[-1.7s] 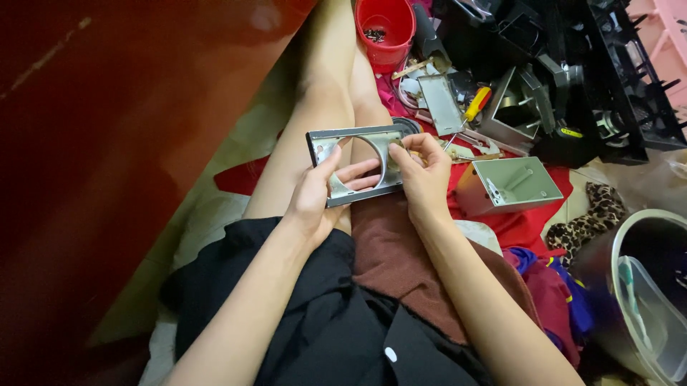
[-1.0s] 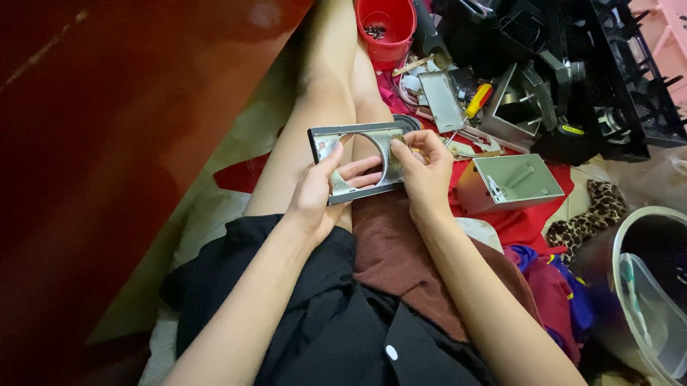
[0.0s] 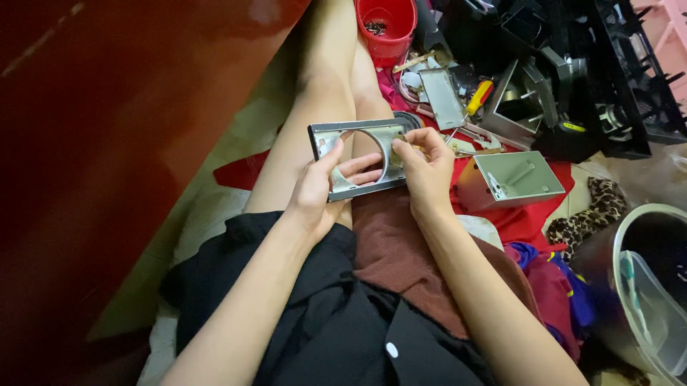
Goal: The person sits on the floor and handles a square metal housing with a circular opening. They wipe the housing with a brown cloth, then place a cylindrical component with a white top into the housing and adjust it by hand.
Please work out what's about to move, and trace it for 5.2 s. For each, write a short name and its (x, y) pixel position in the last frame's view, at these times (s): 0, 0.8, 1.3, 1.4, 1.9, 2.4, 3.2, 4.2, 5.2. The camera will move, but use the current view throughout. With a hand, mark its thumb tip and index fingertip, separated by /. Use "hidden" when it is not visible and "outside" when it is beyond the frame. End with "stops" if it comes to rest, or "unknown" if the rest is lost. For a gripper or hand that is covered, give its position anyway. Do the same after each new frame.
small folded piece of sandpaper: (399, 147) (397, 145) (396, 144) (396, 146) (398, 143) (397, 135) (395, 135) (393, 135) (389, 138)
right hand: (397, 145)/(403, 142) (395, 143)/(401, 141) (394, 144)/(400, 140) (393, 146)/(400, 141) (395, 141)/(402, 138) (394, 138)/(400, 135) (392, 137)/(401, 133) (389, 140)/(398, 137) (383, 142)/(394, 135)

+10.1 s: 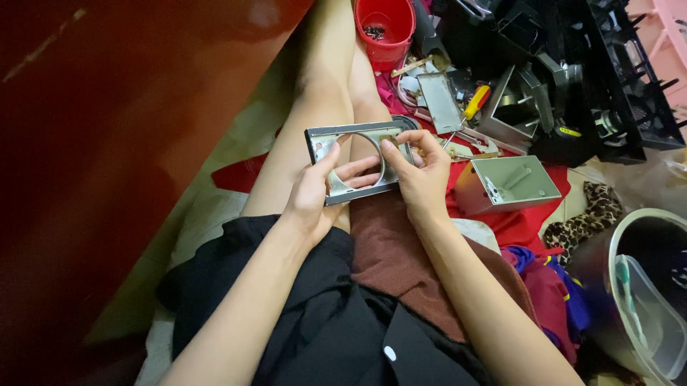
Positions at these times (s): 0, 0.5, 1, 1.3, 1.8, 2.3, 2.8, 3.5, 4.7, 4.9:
silver rectangular housing plate with circular opening: (356, 162) (356, 160) (355, 158) (355, 159) (356, 160) (356, 161) (356, 160) (357, 158) (338, 149) (344, 150)
left hand: (332, 140)/(351, 139) (333, 139)/(352, 137) (332, 140)/(348, 130) (332, 140)/(348, 131) (332, 140)/(349, 134) (332, 140)/(351, 139) (332, 141)/(350, 138) (333, 140)/(350, 133) (303, 126)/(334, 133) (306, 128)/(333, 128)

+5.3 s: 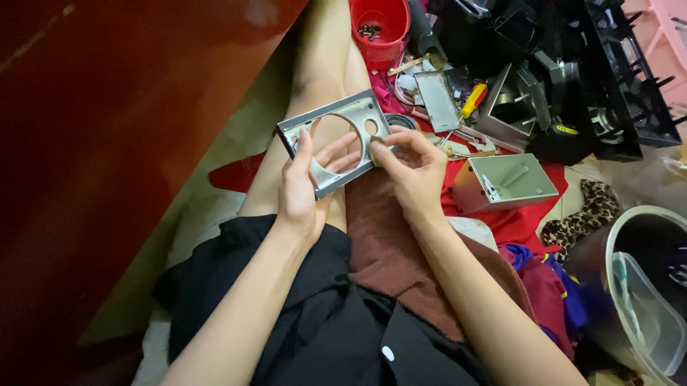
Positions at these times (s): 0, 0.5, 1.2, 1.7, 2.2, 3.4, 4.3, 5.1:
brown cloth: (407, 254) (407, 254) (407, 254) (407, 254) (415, 245) (368, 201) (395, 194) (353, 168)
small folded piece of sandpaper: (376, 146) (363, 154) (422, 141) (452, 152) hidden hidden hidden hidden
left hand: (295, 123)/(326, 122) (281, 124)/(311, 114) (281, 126)/(313, 112) (290, 127)/(320, 114) (283, 125)/(314, 110) (296, 132)/(327, 120) (280, 130)/(305, 123) (296, 145)/(322, 128)
right hand: (372, 143)/(383, 138) (359, 154)/(367, 148) (429, 131)/(438, 135) (435, 156)/(440, 143) (423, 192)/(432, 216) (326, 191)/(336, 143) (432, 136)/(423, 115) (293, 149)/(289, 121)

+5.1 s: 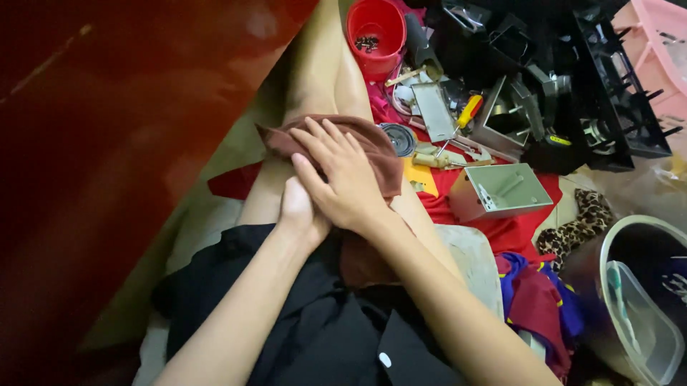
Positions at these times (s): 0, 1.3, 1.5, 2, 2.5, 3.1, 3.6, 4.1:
brown cloth: (354, 177) (358, 185) (359, 185) (363, 194) (366, 199) (376, 196) (349, 185) (366, 188)
left hand: (297, 154)/(322, 138) (309, 143)/(339, 150) (311, 144)/(342, 151) (313, 147)/(338, 147) (311, 145)/(333, 142) (300, 145)/(330, 139) (277, 142)/(322, 135) (289, 140)/(321, 135)
right hand: (295, 159)/(290, 131) (350, 138)/(342, 119) (342, 148)/(342, 117) (326, 147)/(310, 123) (336, 124)/(327, 124) (356, 130)/(363, 137) (287, 181)/(287, 155) (331, 149)/(319, 124)

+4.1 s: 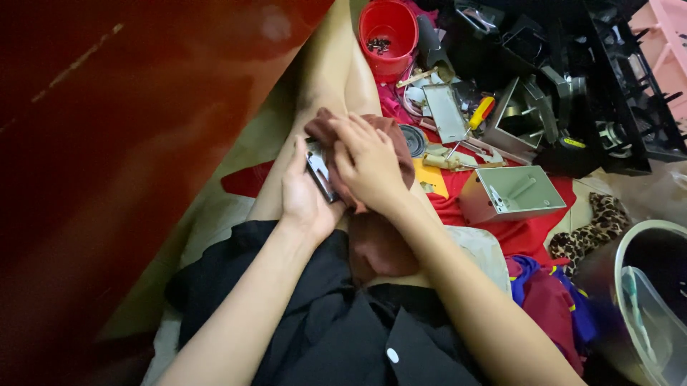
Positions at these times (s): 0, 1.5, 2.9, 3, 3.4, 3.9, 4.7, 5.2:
silver rectangular housing plate with circular opening: (337, 168) (383, 136) (365, 182) (365, 182) (365, 183) (366, 182) (373, 176) (371, 187)
brown cloth: (372, 188) (403, 201) (391, 209) (390, 208) (390, 209) (391, 208) (394, 203) (389, 210)
left hand: (296, 139)/(328, 135) (375, 167)/(379, 117) (343, 208)/(342, 138) (342, 207)/(344, 138) (341, 205)/(348, 137) (343, 205)/(349, 138) (346, 198)/(359, 160) (347, 204)/(356, 164)
right hand: (338, 148)/(326, 123) (437, 134)/(436, 124) (358, 172)/(351, 163) (360, 170)/(353, 163) (360, 171)/(355, 165) (364, 171)/(356, 163) (403, 153)/(388, 139) (374, 158)/(376, 132)

